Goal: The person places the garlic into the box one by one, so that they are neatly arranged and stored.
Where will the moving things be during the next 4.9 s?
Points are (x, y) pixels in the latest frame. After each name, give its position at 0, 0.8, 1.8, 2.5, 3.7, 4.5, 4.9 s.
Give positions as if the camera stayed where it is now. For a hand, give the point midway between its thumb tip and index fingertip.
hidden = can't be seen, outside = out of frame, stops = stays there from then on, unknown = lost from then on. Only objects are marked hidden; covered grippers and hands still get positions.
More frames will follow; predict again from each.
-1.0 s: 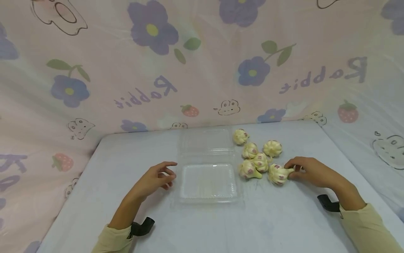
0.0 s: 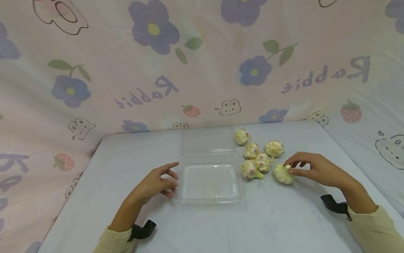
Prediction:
white garlic bulb with purple streaks: (283, 174) (280, 175) (280, 173) (282, 167) (268, 161) (244, 161) (235, 160)
left hand: (180, 175) (179, 180) stops
right hand: (290, 170) (283, 177) (284, 175) (287, 169) (275, 163) (249, 163) (240, 162)

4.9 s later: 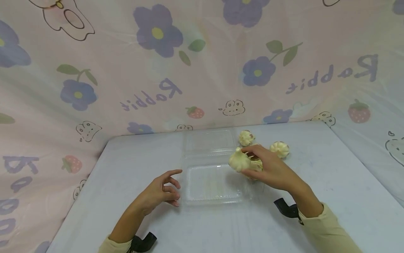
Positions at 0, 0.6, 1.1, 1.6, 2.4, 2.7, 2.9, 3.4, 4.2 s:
white garlic bulb with purple streaks: (239, 161) (226, 165) (216, 167) (208, 169) (197, 167) (195, 167) (195, 169) stops
right hand: (244, 163) (229, 166) (219, 169) (210, 170) (200, 168) (197, 168) (197, 170) (197, 172) (199, 172)

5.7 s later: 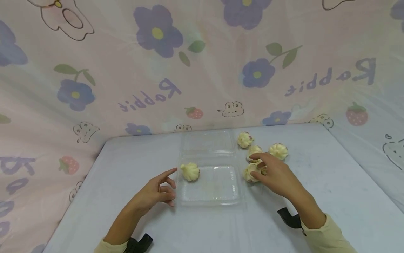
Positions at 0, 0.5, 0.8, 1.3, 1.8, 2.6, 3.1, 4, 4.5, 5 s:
white garlic bulb with purple streaks: (251, 173) (251, 173) (252, 173) (251, 173) (251, 174) (256, 177) (269, 180) (262, 186) stops
right hand: (253, 167) (263, 173) (264, 178) (263, 180) (263, 181) (271, 177) (273, 171) (261, 190) stops

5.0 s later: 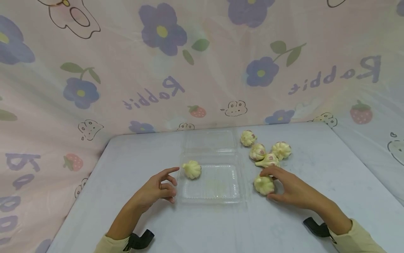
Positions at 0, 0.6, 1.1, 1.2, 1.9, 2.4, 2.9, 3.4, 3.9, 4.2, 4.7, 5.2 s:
white garlic bulb with purple streaks: (264, 184) (263, 184) (263, 184) (263, 184) (263, 183) (266, 178) (268, 167) (259, 167) (252, 168) (248, 168) (240, 168) (232, 167)
right hand: (267, 187) (266, 186) (267, 186) (267, 186) (268, 184) (270, 181) (273, 169) (263, 169) (257, 170) (253, 171) (246, 170) (236, 169)

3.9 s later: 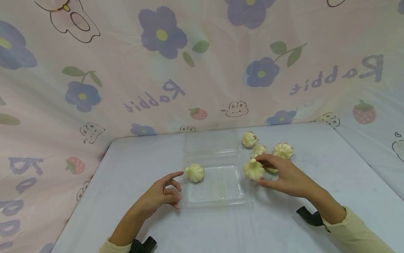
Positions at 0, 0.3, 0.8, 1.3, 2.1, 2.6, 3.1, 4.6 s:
white garlic bulb with purple streaks: (254, 170) (249, 170) (242, 170) (233, 169) (221, 170) (219, 171) (218, 169) (212, 168)
right hand: (259, 172) (254, 173) (247, 172) (238, 170) (225, 172) (223, 172) (222, 171) (216, 169)

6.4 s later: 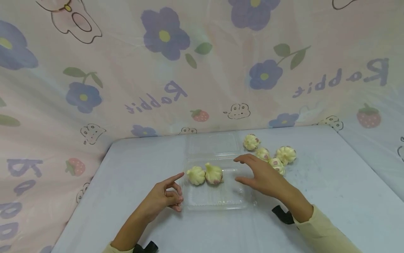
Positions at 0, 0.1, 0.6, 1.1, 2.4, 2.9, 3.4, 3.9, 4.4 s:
white garlic bulb with purple streaks: (276, 166) (276, 166) (275, 167) (273, 173) (274, 175) (275, 176) (272, 173) (271, 174) (273, 181)
right hand: (239, 171) (247, 172) (273, 168) (278, 168) (273, 176) (273, 174) (273, 174) (273, 175) (273, 181)

